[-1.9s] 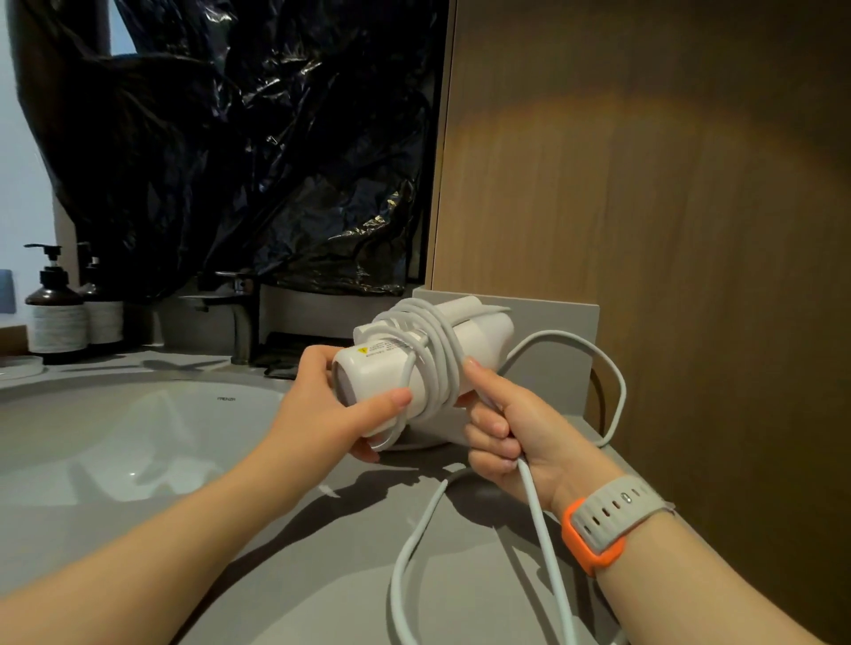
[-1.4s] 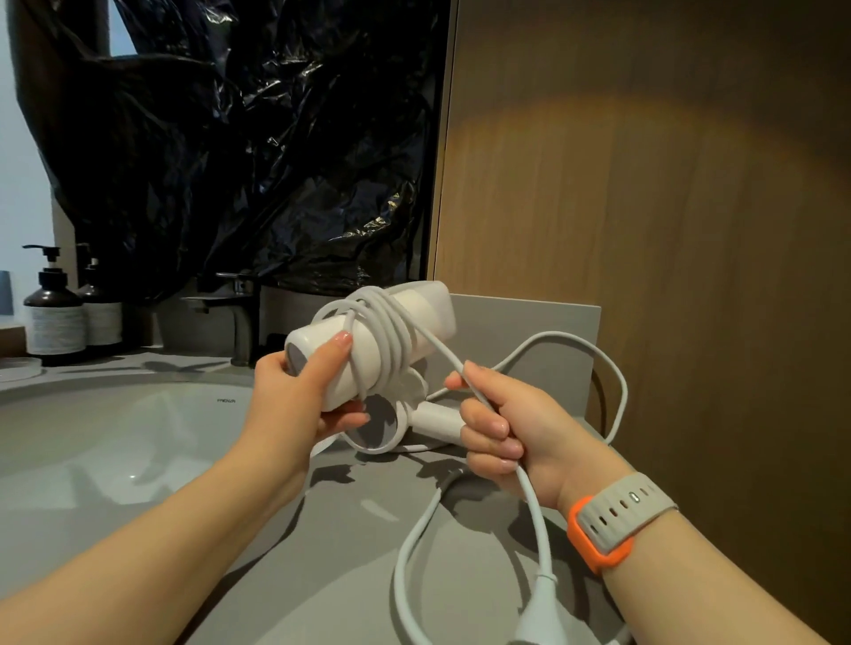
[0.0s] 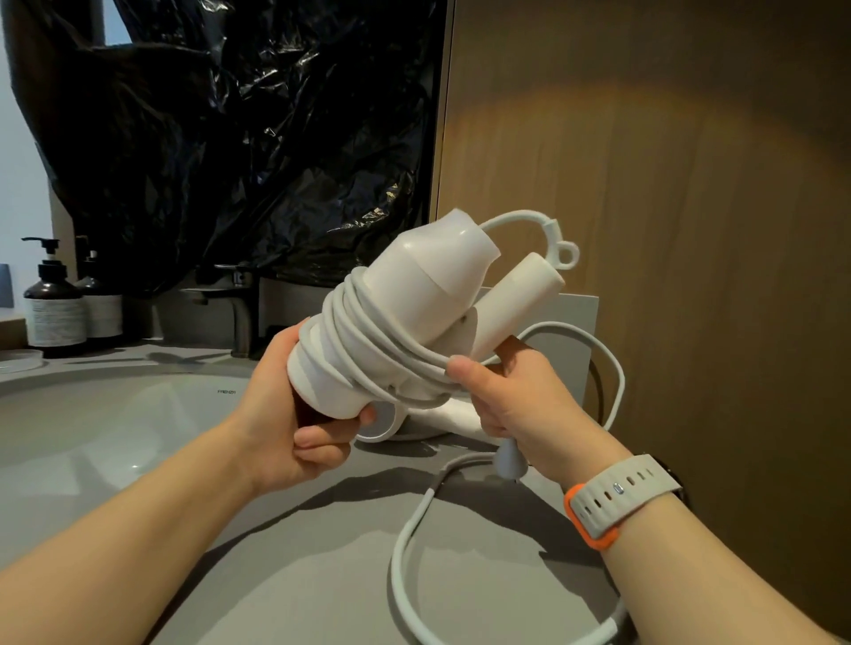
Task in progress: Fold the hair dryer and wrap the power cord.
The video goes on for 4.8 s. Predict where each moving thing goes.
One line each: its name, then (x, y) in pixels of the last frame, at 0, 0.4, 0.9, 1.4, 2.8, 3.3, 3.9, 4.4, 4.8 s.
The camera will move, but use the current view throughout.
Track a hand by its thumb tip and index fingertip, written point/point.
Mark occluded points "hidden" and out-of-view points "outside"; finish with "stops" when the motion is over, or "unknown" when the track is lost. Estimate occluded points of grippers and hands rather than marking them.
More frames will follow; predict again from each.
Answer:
white folding hair dryer with wrapped cord: (406, 322) (411, 330) (419, 335) (416, 333) (419, 374) (420, 403) (426, 418) (444, 416) (447, 419)
left hand: (336, 333)/(370, 381) (323, 312)/(396, 370) (396, 404)/(361, 305) (389, 382)/(352, 321) (380, 376)/(388, 353) (367, 375)/(384, 413) (367, 369)/(385, 385) (429, 437)/(459, 361) (432, 400)/(454, 360)
right hand: (442, 360)/(447, 345) (445, 348)/(454, 368) (454, 347)/(453, 381) (473, 332)/(449, 360) (474, 333)/(460, 367) (474, 350)/(459, 386) (460, 350)/(457, 378) (459, 354)/(454, 373) (461, 360)/(470, 371)

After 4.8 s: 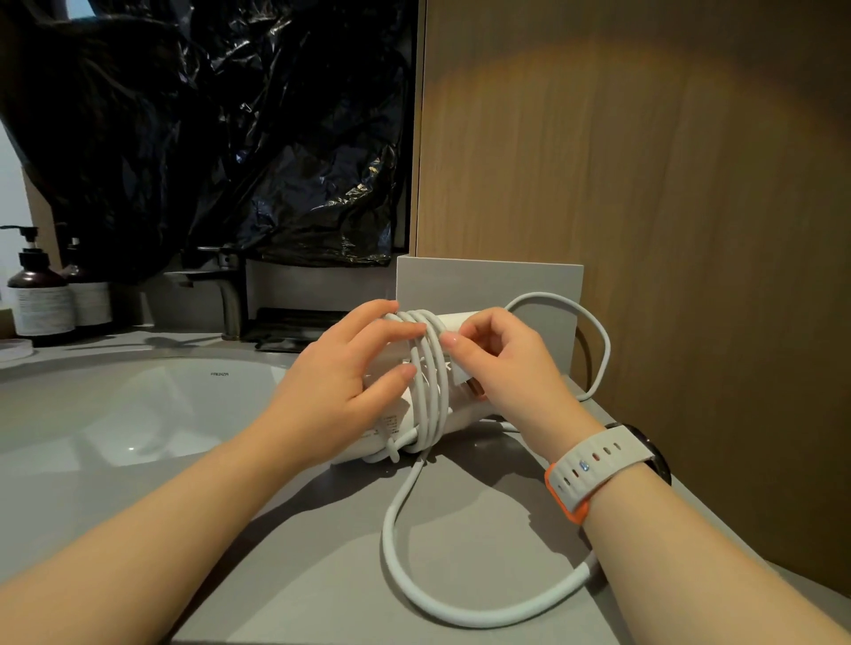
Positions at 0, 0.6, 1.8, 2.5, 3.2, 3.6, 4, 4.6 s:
left hand: (411, 366)/(434, 329) (410, 392)/(432, 331) (417, 404)/(414, 365) (418, 402)/(414, 365) (414, 397)/(414, 361) (422, 400)/(419, 353) (420, 384)/(419, 357) (422, 391)/(432, 343)
right hand: (441, 328)/(451, 340) (439, 335)/(445, 333) (436, 341)/(442, 366) (481, 317)/(481, 325) (463, 322)/(447, 336) (452, 325)/(442, 335) (445, 348)/(435, 340) (442, 339)/(445, 343)

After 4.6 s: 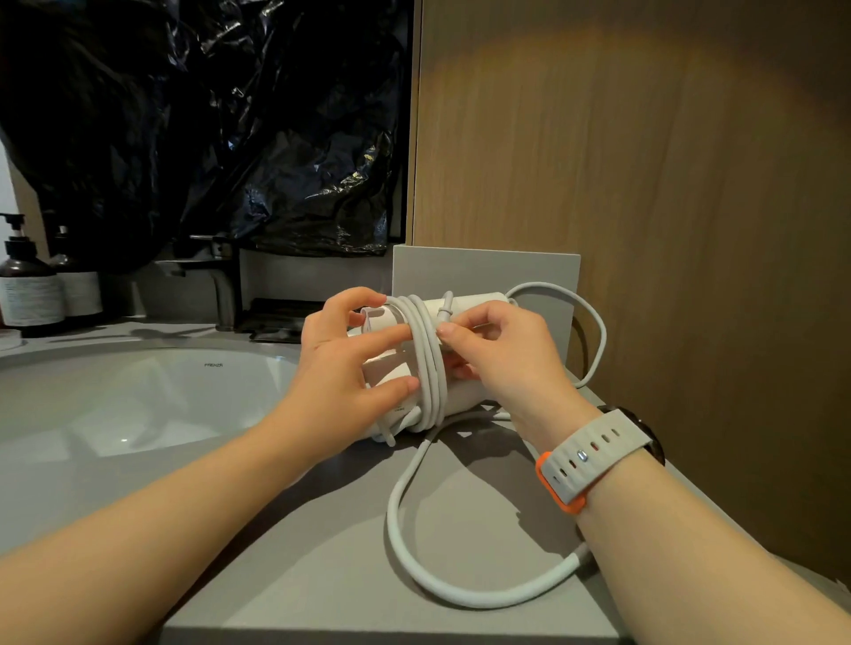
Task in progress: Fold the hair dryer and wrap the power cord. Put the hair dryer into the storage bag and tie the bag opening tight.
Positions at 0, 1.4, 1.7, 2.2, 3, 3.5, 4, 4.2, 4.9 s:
white folding hair dryer with wrapped cord: (428, 364) (412, 370) (409, 369) (399, 362) (398, 370) (418, 374) (422, 370) (425, 369) (410, 361)
left hand: (420, 379)/(430, 330) (407, 385)/(413, 322) (400, 375)/(414, 322) (402, 371)/(416, 327) (384, 363)/(407, 330) (391, 367)/(398, 318) (406, 398)/(396, 310) (406, 393)/(400, 310) (798, 515)/(764, 424)
right hand: (440, 326)/(443, 331) (402, 347)/(413, 319) (408, 352)/(411, 320) (415, 342)/(422, 312) (417, 339)/(415, 305) (413, 351)/(426, 319) (418, 323)/(424, 332) (433, 325)/(441, 328) outside/(835, 511)

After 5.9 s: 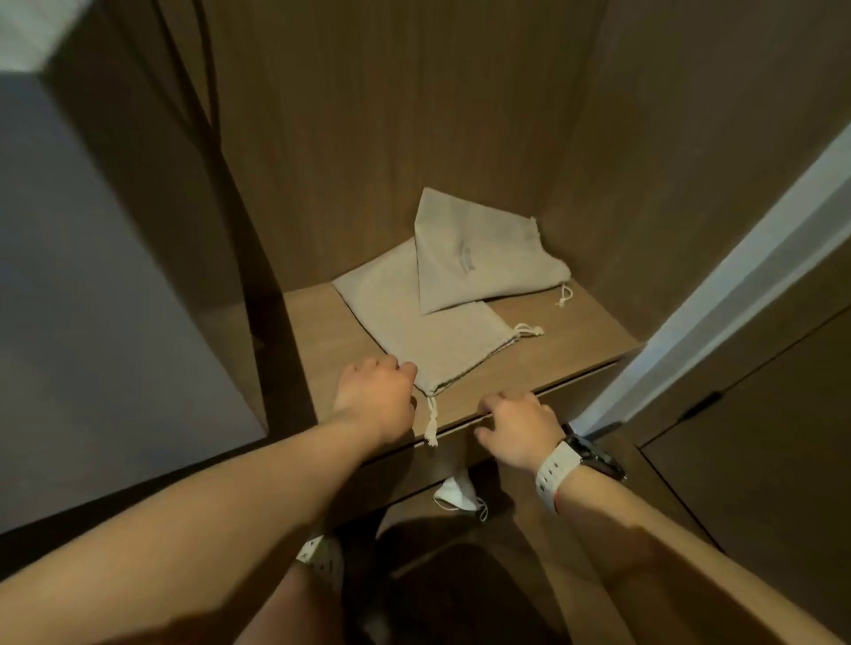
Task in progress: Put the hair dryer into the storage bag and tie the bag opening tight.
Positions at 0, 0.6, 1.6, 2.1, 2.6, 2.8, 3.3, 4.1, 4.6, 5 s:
beige drawstring storage bag: (415, 322) (418, 333) (484, 171) hidden hidden hidden hidden hidden hidden hidden
left hand: (409, 392)/(411, 370) (387, 404)/(392, 391) (526, 60)/(493, 70) unknown
right hand: (475, 420)/(476, 402) (438, 408)/(441, 400) outside unknown

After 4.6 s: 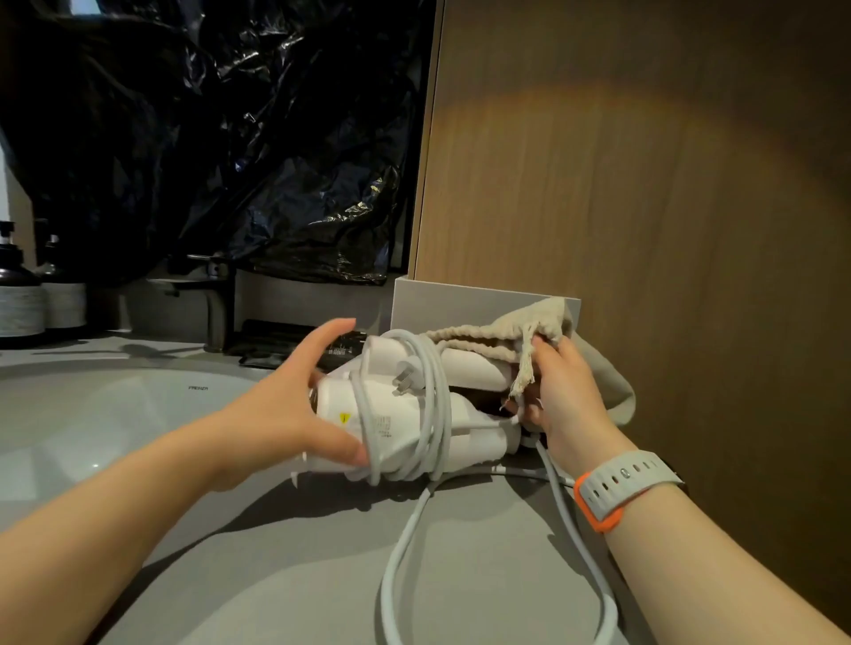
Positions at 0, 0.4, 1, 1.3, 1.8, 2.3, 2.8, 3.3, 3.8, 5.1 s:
white folding hair dryer with wrapped cord: (412, 407) (383, 382) (355, 335) (350, 339) (320, 302) (340, 312) (409, 362) (452, 370) (495, 364) (518, 370)
beige drawstring storage bag: (543, 335) (549, 349) (516, 392) (507, 414) (439, 323) (416, 478) (416, 478) (416, 478) (416, 478) (429, 495)
left hand: (372, 473)/(372, 318) (321, 359)/(325, 325) (280, 313)/(292, 307) (279, 316)/(285, 308) (247, 293)/(256, 291) (266, 300)/(282, 294) (338, 328)/(343, 322) (366, 327)/(369, 318) (348, 406)/(350, 365) (387, 421)/(383, 415)
right hand: (529, 334)/(511, 325) (525, 362)/(523, 350) (493, 392)/(519, 362) (487, 431)/(502, 417) (492, 338)/(500, 323) (490, 333)/(473, 358) (497, 338)/(505, 306) (523, 370)/(531, 363) (557, 370)/(579, 362) (576, 373)/(606, 366)

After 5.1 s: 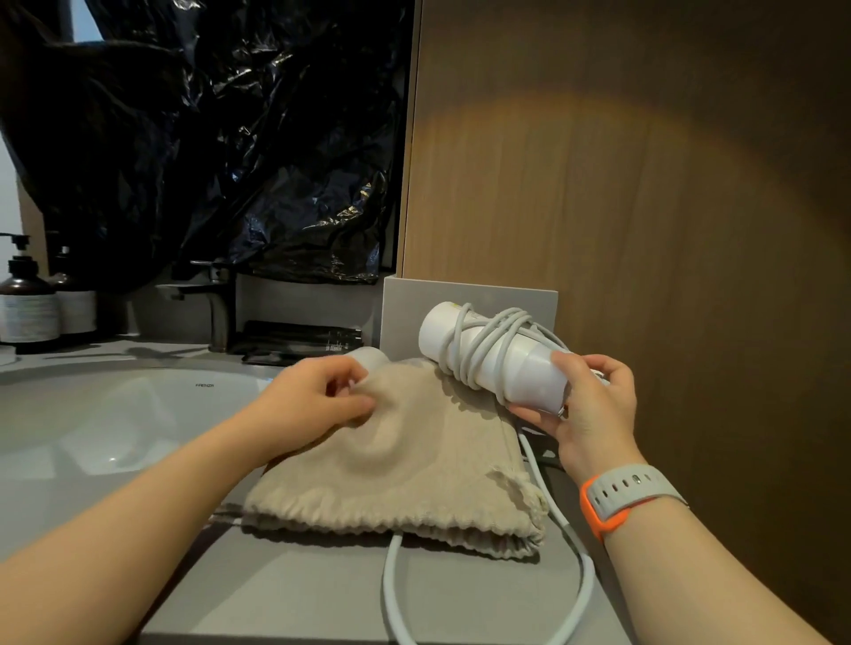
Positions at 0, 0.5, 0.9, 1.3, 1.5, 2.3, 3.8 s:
white folding hair dryer with wrapped cord: (495, 356) (492, 362) (500, 362) (495, 367) (497, 366) (491, 357) (453, 348)
beige drawstring storage bag: (406, 459) (416, 471) (386, 408) (363, 426) (351, 394) (346, 393) (341, 394)
left hand: (375, 404)/(371, 399) (435, 422)/(408, 406) (343, 329)/(395, 304) (363, 378)/(349, 330) (315, 313)/(318, 278) (349, 425)/(370, 381) (359, 318)/(360, 315)
right hand: (543, 357)/(570, 350) (538, 360)/(567, 355) (533, 359)/(564, 348) (530, 360)/(559, 351) (531, 359)/(564, 351) (538, 352)/(570, 344) (505, 354)/(530, 337)

